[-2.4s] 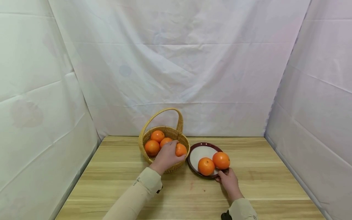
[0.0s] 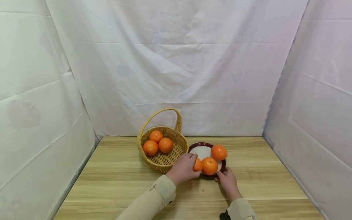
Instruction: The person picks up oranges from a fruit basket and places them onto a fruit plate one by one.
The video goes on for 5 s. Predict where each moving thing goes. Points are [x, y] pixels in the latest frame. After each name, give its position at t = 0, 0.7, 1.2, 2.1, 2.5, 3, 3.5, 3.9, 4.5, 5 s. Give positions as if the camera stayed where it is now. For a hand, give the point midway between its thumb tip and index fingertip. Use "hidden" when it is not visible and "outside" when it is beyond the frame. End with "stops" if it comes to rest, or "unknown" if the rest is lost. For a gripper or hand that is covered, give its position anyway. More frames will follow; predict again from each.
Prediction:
orange: [196, 164] [199, 165] [203, 165] stops
orange: [209, 166] [213, 164] [216, 163] stops
orange: [219, 153] [207, 145] [200, 144] [204, 144] stops
left hand: [199, 165] [202, 165] [206, 167] [209, 166] [209, 166] [209, 166] [204, 162] [197, 159] [187, 153] [178, 144]

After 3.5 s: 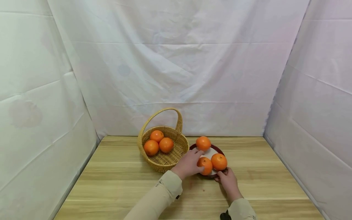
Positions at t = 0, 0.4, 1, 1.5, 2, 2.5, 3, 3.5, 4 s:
left hand: [205, 162] [198, 158] [188, 153] [178, 144] [173, 140] [171, 141] [169, 144] [173, 146] [175, 149]

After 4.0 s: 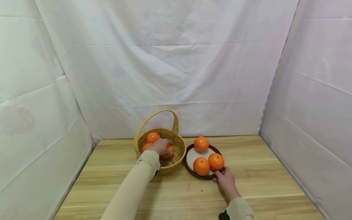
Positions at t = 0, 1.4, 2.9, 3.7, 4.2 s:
orange: [167, 151] [170, 152] [185, 150] [193, 155] [194, 160]
left hand: [172, 150] [174, 153] [189, 151] [198, 158] [198, 163]

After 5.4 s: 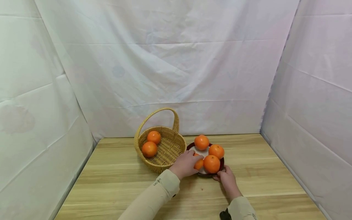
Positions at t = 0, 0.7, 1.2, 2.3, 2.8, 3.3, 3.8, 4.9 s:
orange: [212, 164] [217, 161] [219, 158] stops
orange: [197, 162] [203, 164] [208, 165] stops
orange: [216, 152] [214, 149] [211, 146] stops
orange: [201, 142] [200, 142] [196, 144] [193, 147] stops
left hand: [201, 166] [207, 168] [212, 169] [215, 168] [211, 163] [204, 157] [193, 152] [168, 147]

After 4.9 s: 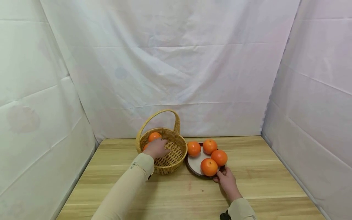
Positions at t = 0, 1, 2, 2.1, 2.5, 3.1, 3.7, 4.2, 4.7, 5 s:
orange: [147, 149] hidden [158, 155] [159, 156] [163, 155] [170, 153] [177, 150] [182, 147] [190, 150] [194, 155]
left hand: [168, 148] [161, 152] [161, 156] [161, 156] [164, 158] [172, 154] [179, 150] [183, 147] [191, 150] [195, 155]

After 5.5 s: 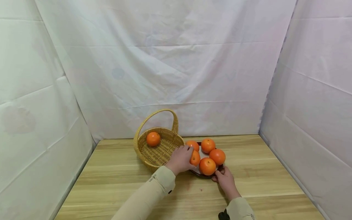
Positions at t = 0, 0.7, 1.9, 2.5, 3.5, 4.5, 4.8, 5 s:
left hand: [195, 158] [195, 162] [196, 160] [191, 156] [176, 145] [163, 134] [161, 134] [160, 135]

